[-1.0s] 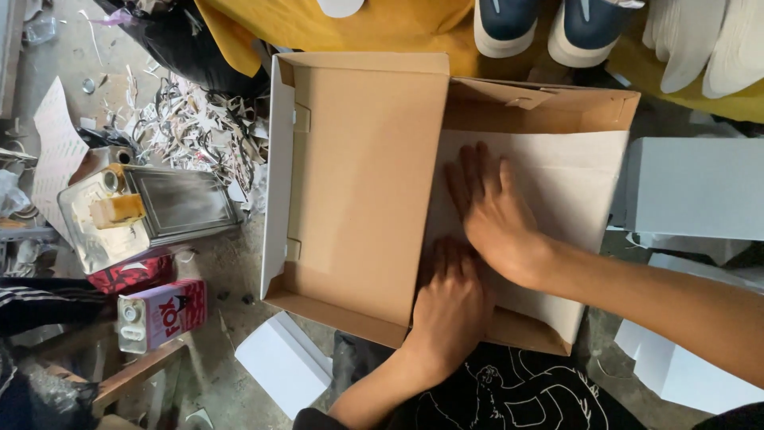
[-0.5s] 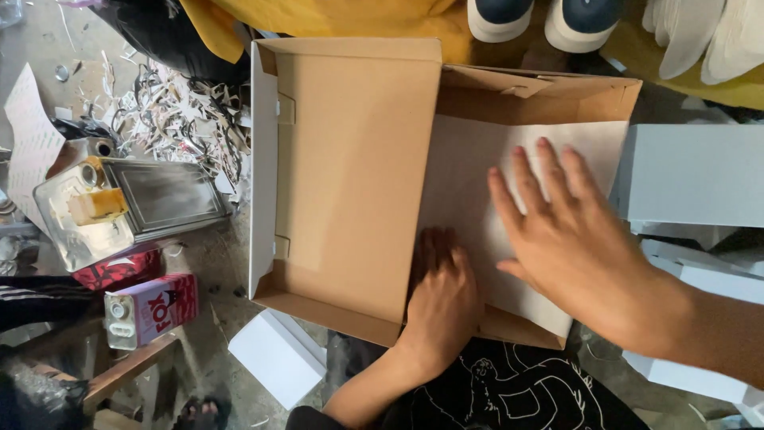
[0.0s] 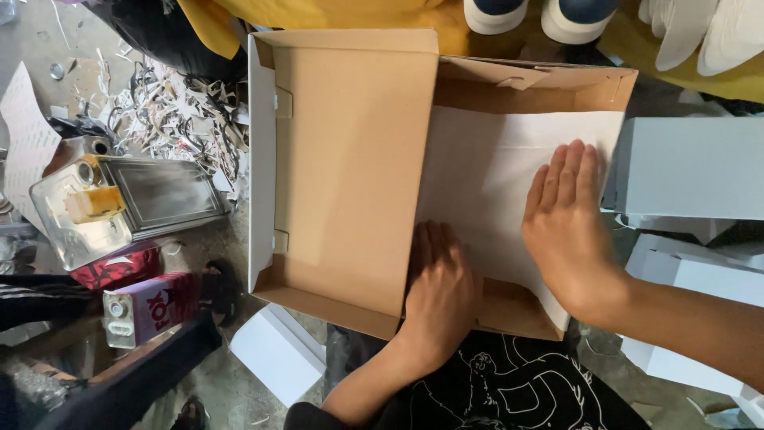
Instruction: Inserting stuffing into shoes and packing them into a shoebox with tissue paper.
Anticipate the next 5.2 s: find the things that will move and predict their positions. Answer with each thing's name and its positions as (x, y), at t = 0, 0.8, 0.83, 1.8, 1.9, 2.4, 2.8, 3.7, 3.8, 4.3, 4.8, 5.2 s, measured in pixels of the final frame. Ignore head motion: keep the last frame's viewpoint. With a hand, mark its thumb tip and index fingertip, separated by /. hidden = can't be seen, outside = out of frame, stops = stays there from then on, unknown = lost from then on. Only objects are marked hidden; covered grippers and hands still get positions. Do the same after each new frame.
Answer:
white tissue paper sheet: (501, 197) (486, 202) (484, 202) (519, 208) (527, 203) (514, 202) (513, 202) (573, 305) (560, 291) (585, 169) (582, 171) (570, 228)
white, beige and navy sneaker: (579, 17) (579, 17) (579, 17) (579, 17) (579, 17) outside outside (531, 208) (508, 206) (506, 200) (505, 189) (528, 110)
left hand: (465, 268)/(448, 235) (467, 272)/(444, 235) (466, 273)/(444, 236) (490, 264)/(486, 234) (494, 274)/(487, 236) (492, 267)/(470, 227) (492, 265)/(469, 225) (472, 266)/(477, 236) (473, 266)/(477, 231) (472, 276)/(465, 243) (472, 272)/(471, 226) (470, 266)/(466, 244)
right hand: (545, 214)/(547, 166) (512, 210)/(511, 169) (509, 207)/(511, 168) (562, 190)/(586, 164) (613, 161)/(635, 139) (566, 33)/outside outside (576, 164)/(577, 128) (541, 164)/(563, 144) (523, 169)/(561, 123) (480, 221)/(493, 157) (628, 212)/(625, 188)

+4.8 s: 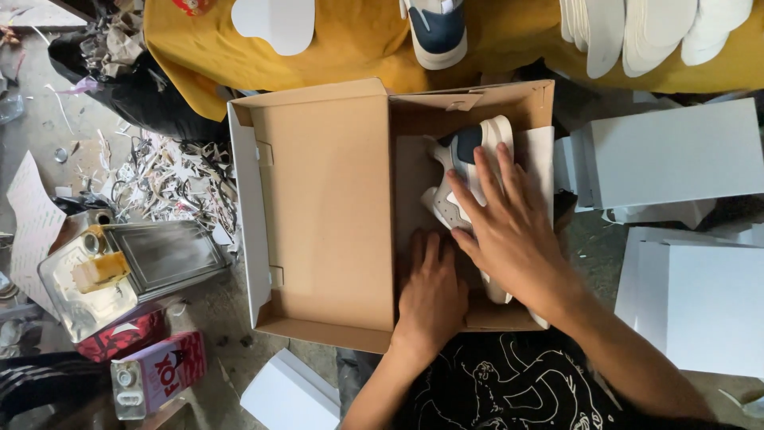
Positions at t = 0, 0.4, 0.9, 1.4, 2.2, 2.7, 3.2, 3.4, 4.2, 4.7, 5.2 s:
white tissue paper sheet: (537, 173) (535, 227) (548, 232) (500, 207) (478, 223) (465, 208) (495, 189) (500, 197) (504, 201) (485, 217) (487, 207)
white, beige and navy sneaker: (466, 197) (483, 128) stops
white, beige and navy sneaker: (437, 29) (437, 29) (437, 29) (437, 29) (437, 29) (437, 29) (437, 29) (437, 29) (437, 29) (418, 28) (491, 38)
left hand: (458, 281)/(449, 237) (453, 274)/(447, 254) (464, 273)/(447, 246) (425, 283)/(421, 243) (514, 292)/(514, 278) (506, 300)/(507, 288) (429, 265)/(425, 221) (430, 272)/(416, 225) (429, 276)/(417, 235) (430, 279)/(440, 252) (432, 307)/(429, 266)
right hand: (451, 229)/(450, 170) (579, 201)/(573, 181) (594, 239)/(587, 234) (430, 261)/(420, 245) (507, 193)/(493, 155) (509, 127)/(502, 126) (422, 200)/(418, 195) (432, 213)/(423, 204) (436, 221)/(429, 203) (398, 23)/(433, 7) (522, 54)/(528, 14)

